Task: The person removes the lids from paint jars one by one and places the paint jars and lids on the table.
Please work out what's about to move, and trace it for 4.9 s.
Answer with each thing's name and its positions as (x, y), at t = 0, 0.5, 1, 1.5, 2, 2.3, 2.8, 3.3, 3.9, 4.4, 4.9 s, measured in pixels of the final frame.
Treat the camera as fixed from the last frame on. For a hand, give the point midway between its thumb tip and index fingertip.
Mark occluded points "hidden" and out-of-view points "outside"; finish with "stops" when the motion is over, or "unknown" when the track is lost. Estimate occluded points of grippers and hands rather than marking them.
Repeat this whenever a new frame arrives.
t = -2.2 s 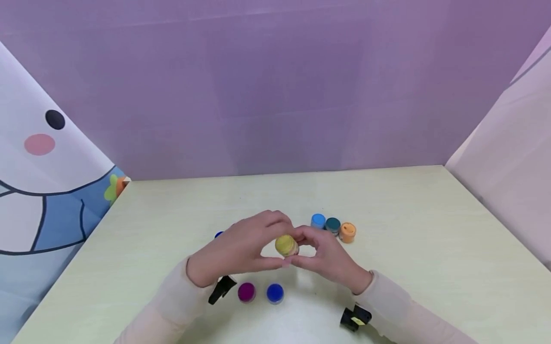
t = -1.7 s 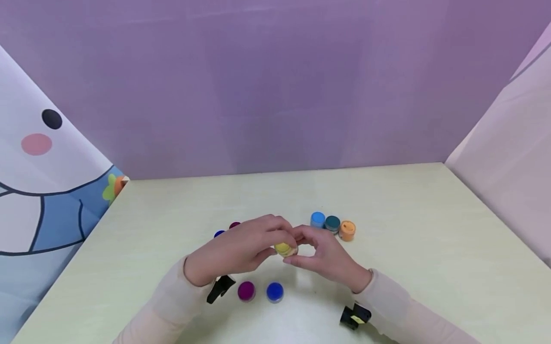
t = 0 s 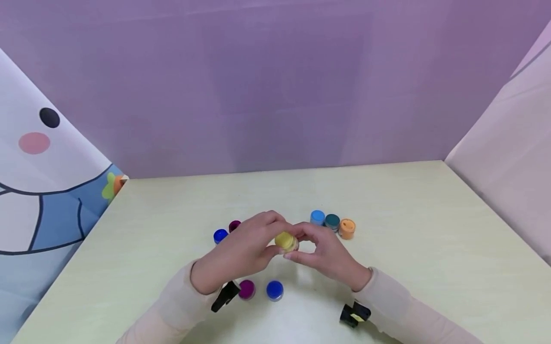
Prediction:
left hand: (287, 245) (289, 242) (288, 243) (281, 252) (283, 255) (287, 251) (287, 250) (279, 247) stops

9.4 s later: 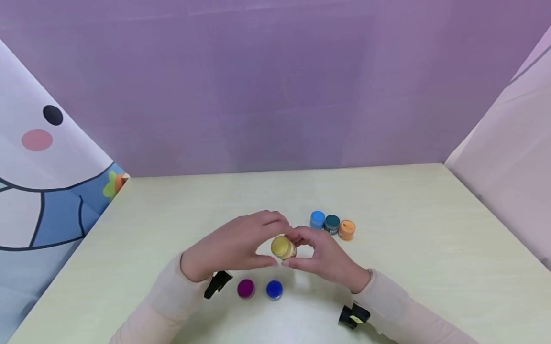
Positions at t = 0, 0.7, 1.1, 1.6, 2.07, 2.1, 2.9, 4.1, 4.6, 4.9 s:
yellow paint jar: (289, 251) (290, 252) (290, 251) (289, 243) (292, 236) (292, 236) (290, 241) (289, 249) stops
yellow jar lid: (280, 246) (280, 247) (279, 245) (268, 231) (259, 246) (257, 249) (251, 263) hidden hidden (246, 271)
left hand: (283, 251) (282, 252) (279, 250) (269, 237) (260, 251) (259, 253) (247, 266) (287, 253) (286, 256) (284, 257)
right hand: (282, 254) (281, 255) (281, 255) (284, 248) (288, 242) (288, 242) (285, 246) (285, 252) stops

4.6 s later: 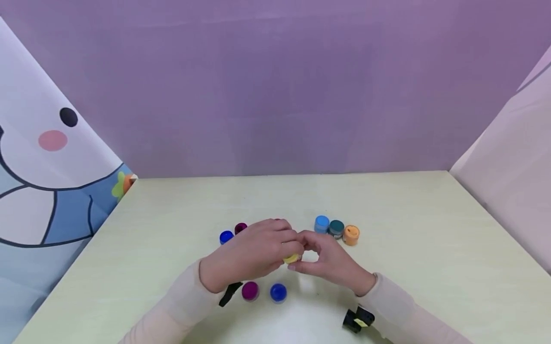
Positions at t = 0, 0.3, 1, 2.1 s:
yellow paint jar: (292, 256) (290, 255) (261, 222) (260, 225)
left hand: (290, 259) (288, 259) (263, 224) (260, 227)

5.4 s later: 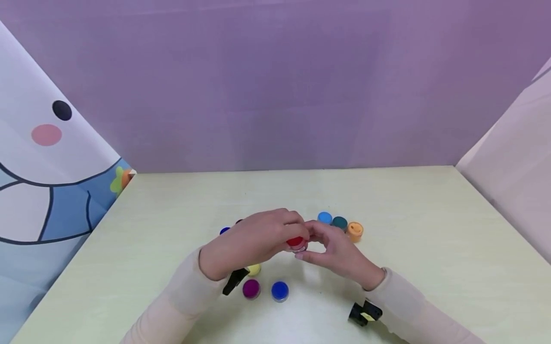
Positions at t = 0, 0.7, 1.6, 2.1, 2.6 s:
red jar lid: (294, 241) (300, 240) (303, 238) (304, 234) (299, 236)

